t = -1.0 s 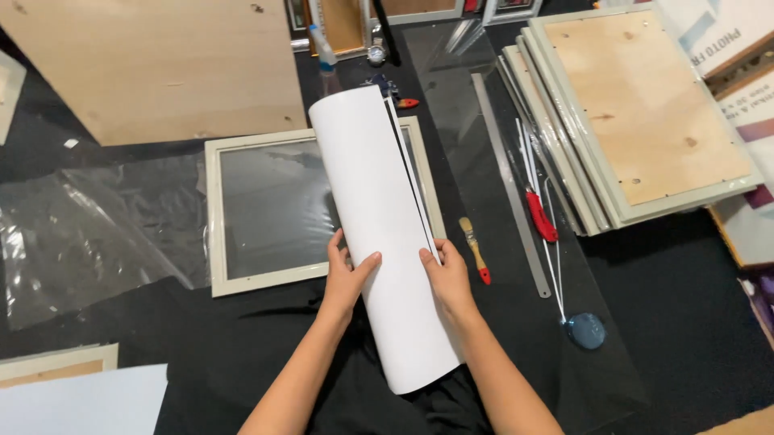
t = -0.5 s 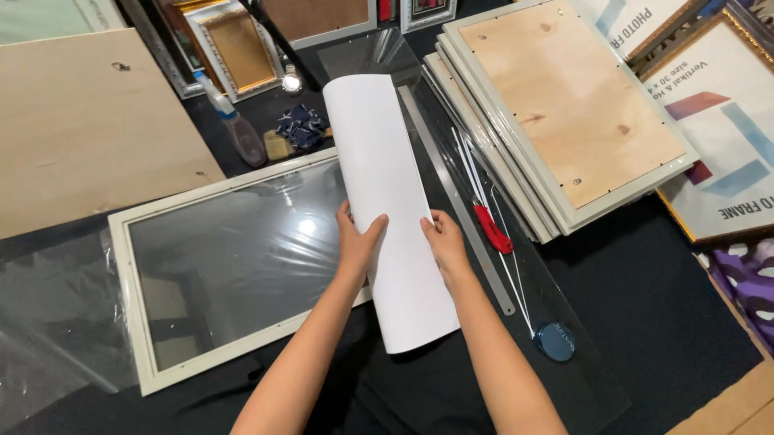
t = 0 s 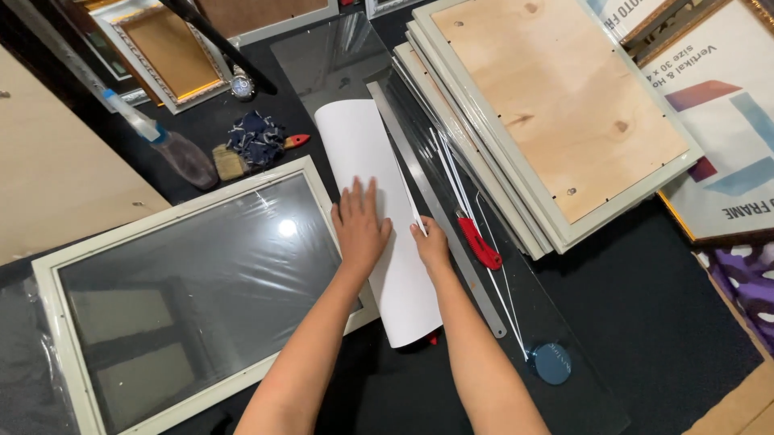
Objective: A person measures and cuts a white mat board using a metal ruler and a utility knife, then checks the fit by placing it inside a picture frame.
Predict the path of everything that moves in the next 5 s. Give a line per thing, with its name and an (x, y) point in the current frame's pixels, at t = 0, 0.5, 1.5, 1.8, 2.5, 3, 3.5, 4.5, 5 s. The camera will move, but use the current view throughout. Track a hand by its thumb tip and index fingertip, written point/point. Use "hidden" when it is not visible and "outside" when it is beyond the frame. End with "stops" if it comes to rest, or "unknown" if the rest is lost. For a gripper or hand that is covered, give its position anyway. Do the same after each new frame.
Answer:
long metal ruler: (435, 205) (435, 205) (435, 205) (435, 205) (428, 200) (427, 203) (416, 206) (410, 203) (409, 204)
left hand: (385, 221)/(372, 180) (406, 226)/(398, 200) (404, 233)/(396, 198) (410, 228)/(400, 195) (413, 232)/(403, 196) (413, 232)/(403, 195) (408, 216)/(400, 196) (413, 221)/(399, 183) (414, 224)/(393, 182)
right hand: (415, 226)/(420, 220) (420, 229)/(418, 220) (416, 230)/(408, 215) (420, 228)/(413, 213) (457, 250)/(462, 251) (461, 272)/(468, 271) (436, 286)/(445, 264) stops

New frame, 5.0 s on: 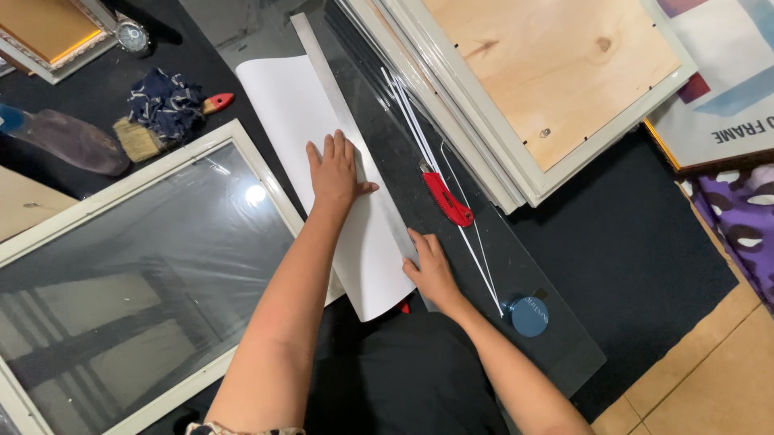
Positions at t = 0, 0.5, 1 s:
left hand: (376, 188)/(348, 141) (371, 191)/(347, 142) (366, 176)/(347, 149)

